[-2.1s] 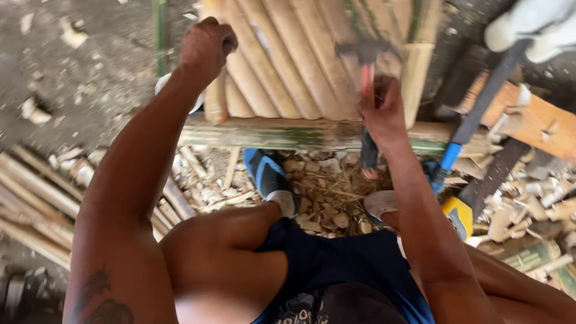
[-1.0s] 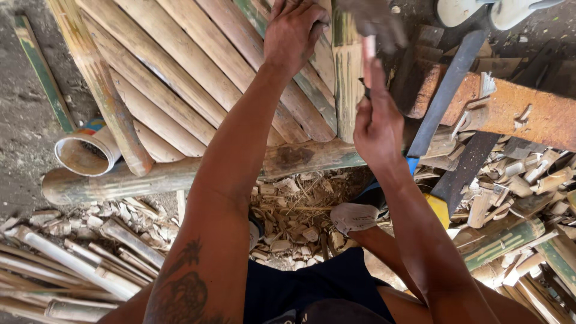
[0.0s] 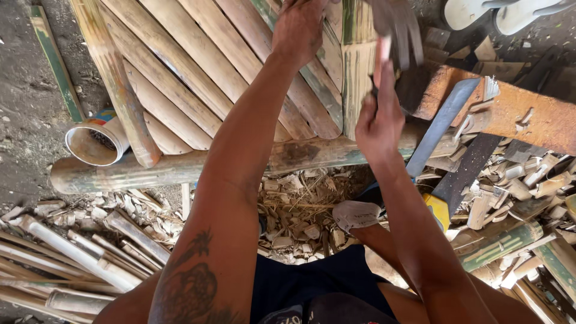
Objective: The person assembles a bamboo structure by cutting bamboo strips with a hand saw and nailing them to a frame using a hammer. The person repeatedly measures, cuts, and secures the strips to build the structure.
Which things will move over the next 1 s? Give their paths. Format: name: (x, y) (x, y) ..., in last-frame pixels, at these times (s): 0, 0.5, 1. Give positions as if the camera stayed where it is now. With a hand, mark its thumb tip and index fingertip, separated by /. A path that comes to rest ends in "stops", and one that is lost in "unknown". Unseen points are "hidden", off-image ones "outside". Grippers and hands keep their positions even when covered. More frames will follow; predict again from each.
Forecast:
claw hammer: (383, 59) (349, 63) (218, 132)
left hand: (317, 20)/(327, 1) (314, 31)/(315, 14) (135, 124)/(136, 120)
right hand: (369, 91)/(380, 63) (355, 102)/(362, 69) (232, 151)/(230, 129)

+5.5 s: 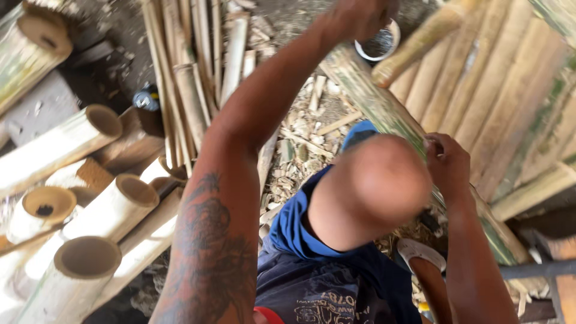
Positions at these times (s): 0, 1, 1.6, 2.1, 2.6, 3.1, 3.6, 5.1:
long tan bamboo strip: hidden (217, 101) (219, 112) (213, 108) (213, 108) (225, 118) (234, 120) (336, 41)
split bamboo slat: hidden (215, 149) (215, 149) (224, 136) (233, 125) (278, 125) stops
left hand: (377, 21)/(380, 17) (207, 131)/(194, 115) (231, 138)/(225, 125) (236, 137)/(222, 122) (234, 114)/(235, 112) (229, 119)/(221, 115) (226, 119)/(226, 120) (350, 54)/(365, 27)
right hand: (428, 142)/(428, 136) (334, 115)/(332, 106) (343, 121)/(342, 113) (350, 124)/(348, 116) (365, 127)/(364, 120) (370, 136)/(369, 129) (371, 140)/(370, 133) (488, 155)/(499, 141)

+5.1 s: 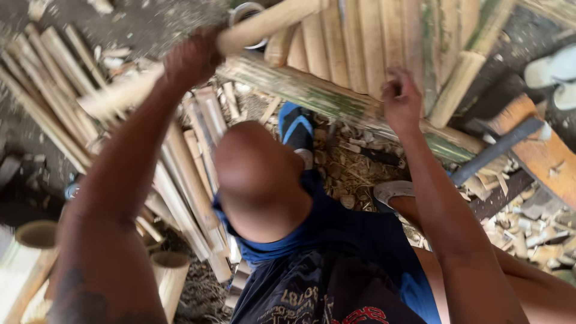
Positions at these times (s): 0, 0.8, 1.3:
long tan bamboo strip: (205, 54) (376, 99) (365, 98)
left hand: (224, 59)/(222, 30) (384, 110)/(398, 93) (358, 123)/(367, 124)
right hand: (385, 86)/(387, 70) (421, 132)/(431, 120) (420, 135)/(435, 124)

